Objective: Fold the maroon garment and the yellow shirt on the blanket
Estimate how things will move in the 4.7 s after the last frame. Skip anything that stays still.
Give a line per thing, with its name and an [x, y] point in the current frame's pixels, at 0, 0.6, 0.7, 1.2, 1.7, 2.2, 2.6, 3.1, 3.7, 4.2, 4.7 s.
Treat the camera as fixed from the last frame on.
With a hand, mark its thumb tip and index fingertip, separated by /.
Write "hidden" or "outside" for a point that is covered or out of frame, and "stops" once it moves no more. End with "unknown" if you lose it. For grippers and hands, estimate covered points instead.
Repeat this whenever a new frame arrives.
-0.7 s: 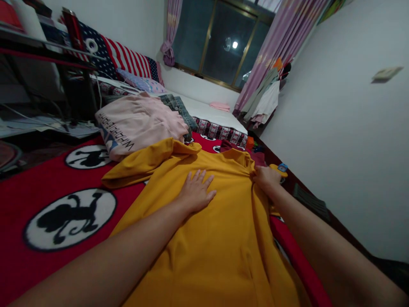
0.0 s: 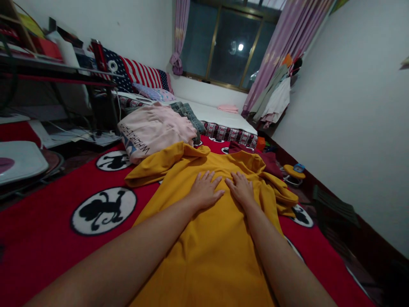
yellow long-sleeved shirt: [214, 217] [208, 209] [206, 211] [204, 210] [211, 225] [214, 219] [215, 220] [230, 221] [227, 215] [228, 211] [231, 210]
left hand: [225, 192]/[222, 178] [203, 164]/[199, 159] [198, 166]/[195, 163] [141, 174]/[145, 166] [206, 113]/[208, 102] [157, 217]/[148, 203] [156, 237]/[146, 234] [220, 267]/[216, 261] [214, 185]/[209, 173] stops
right hand: [228, 180]/[231, 174] [228, 180]/[231, 174] [228, 180]/[231, 174] [227, 178]/[232, 173] [241, 177]/[240, 175] [233, 180]/[231, 173] [215, 177]/[214, 166] [227, 173]/[228, 166] [238, 172]/[243, 170] [238, 152]/[238, 155] [273, 179]/[275, 176]

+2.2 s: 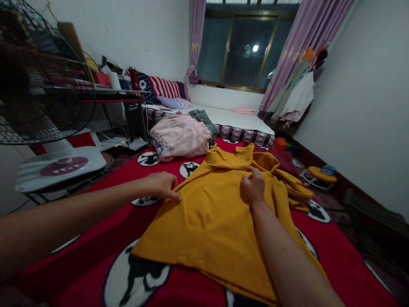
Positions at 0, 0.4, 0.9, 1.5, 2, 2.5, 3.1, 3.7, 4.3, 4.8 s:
yellow long-sleeved shirt: [227, 206] [227, 206] [241, 208] [239, 207] [241, 203] [244, 203] [241, 200] [240, 198] [241, 205] [244, 212]
left hand: [182, 199]/[175, 190] [184, 207]/[176, 207] [230, 233]/[227, 230] [227, 179]/[223, 170] [229, 180]/[224, 171] [229, 180]/[225, 171] [229, 180]/[225, 171] [230, 180]/[227, 172] [229, 181]/[230, 173] [229, 181]/[231, 173]
right hand: [244, 175]/[243, 169] [228, 172]/[227, 164] [239, 169]/[240, 164] [250, 169]/[255, 168] [250, 151]/[250, 153] [284, 175]/[287, 173] [230, 160]/[232, 163] [224, 155]/[223, 153] [231, 160]/[231, 158] [289, 174]/[295, 174]

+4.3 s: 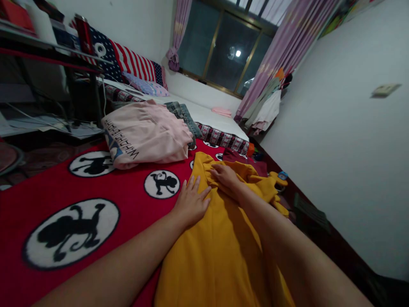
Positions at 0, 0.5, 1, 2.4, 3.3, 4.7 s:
yellow long-sleeved shirt: [220, 226] [222, 231] [222, 234] [228, 257] [219, 233] [218, 236]
left hand: [210, 198]/[211, 187] [209, 199]/[213, 188] [209, 200]/[214, 189] [191, 173]/[195, 171] [211, 201]/[217, 194] [197, 186]/[202, 182]
right hand: [212, 171]/[212, 166] [269, 190]/[273, 189] [263, 191]/[256, 184] [240, 187]/[232, 182] [230, 180]/[228, 178] [222, 183]/[214, 176]

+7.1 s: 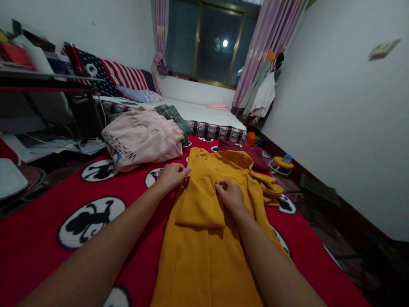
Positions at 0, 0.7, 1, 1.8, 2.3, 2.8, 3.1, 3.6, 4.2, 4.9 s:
left hand: [193, 171]/[187, 179] [205, 162]/[205, 163] [201, 168]/[202, 161] [195, 196]/[197, 182] [198, 202]/[199, 189] [192, 228]/[199, 220] [195, 206]/[196, 206] [207, 211]/[211, 192] [209, 211]/[210, 194] [203, 203]/[211, 190]
right hand: [217, 185]/[218, 186] [225, 184]/[222, 188] [226, 185]/[223, 188] [224, 181]/[222, 173] [217, 196]/[221, 189] [210, 228]/[206, 209] [202, 225]/[202, 226] [209, 202]/[206, 202] [280, 193]/[280, 190] [242, 196]/[239, 192]

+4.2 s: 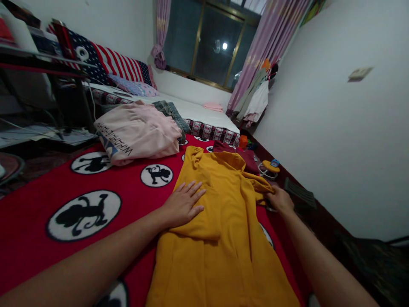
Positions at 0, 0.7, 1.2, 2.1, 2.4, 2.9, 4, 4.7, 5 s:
yellow long-sleeved shirt: [214, 215] [211, 218] [209, 219] [202, 213] [202, 208] [200, 201] [200, 209] [196, 209] [197, 207]
left hand: [204, 208]/[206, 191] [199, 200]/[207, 188] [188, 184]/[194, 173] [174, 159]/[178, 156] [175, 168]/[179, 167] [175, 171]/[177, 170] [171, 169]/[177, 167] [166, 162]/[163, 158] [174, 157]/[172, 152]
right hand: [268, 194]/[268, 191] [237, 194]/[234, 190] [260, 251]/[262, 239] [218, 281]/[210, 268] [230, 187]/[228, 187] [226, 153]/[225, 146] [206, 164]/[209, 157] [201, 180]/[204, 171] [201, 181]/[204, 172]

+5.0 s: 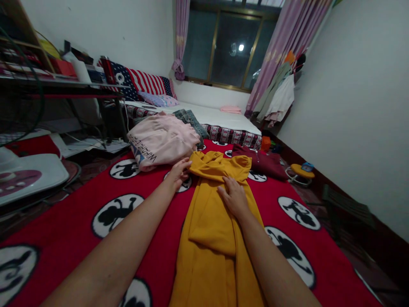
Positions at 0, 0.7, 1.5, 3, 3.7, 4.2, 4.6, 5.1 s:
yellow long-sleeved shirt: [216, 215] [222, 220] [225, 222] [226, 230] [226, 231] [227, 231] [223, 227] [223, 228]
left hand: [193, 163]/[191, 158] [224, 182]/[220, 187] [215, 185]/[224, 187] [216, 190]/[218, 186] [216, 191]/[219, 186] [217, 186]/[218, 184] [213, 175]/[214, 184] [231, 203]/[226, 202]
right hand: [220, 187]/[223, 178] [262, 174]/[245, 172] [248, 186]/[237, 174] [235, 197]/[236, 196] [256, 249]/[247, 240] [240, 243]/[227, 248] [236, 189]/[233, 194] [236, 196]/[239, 187]

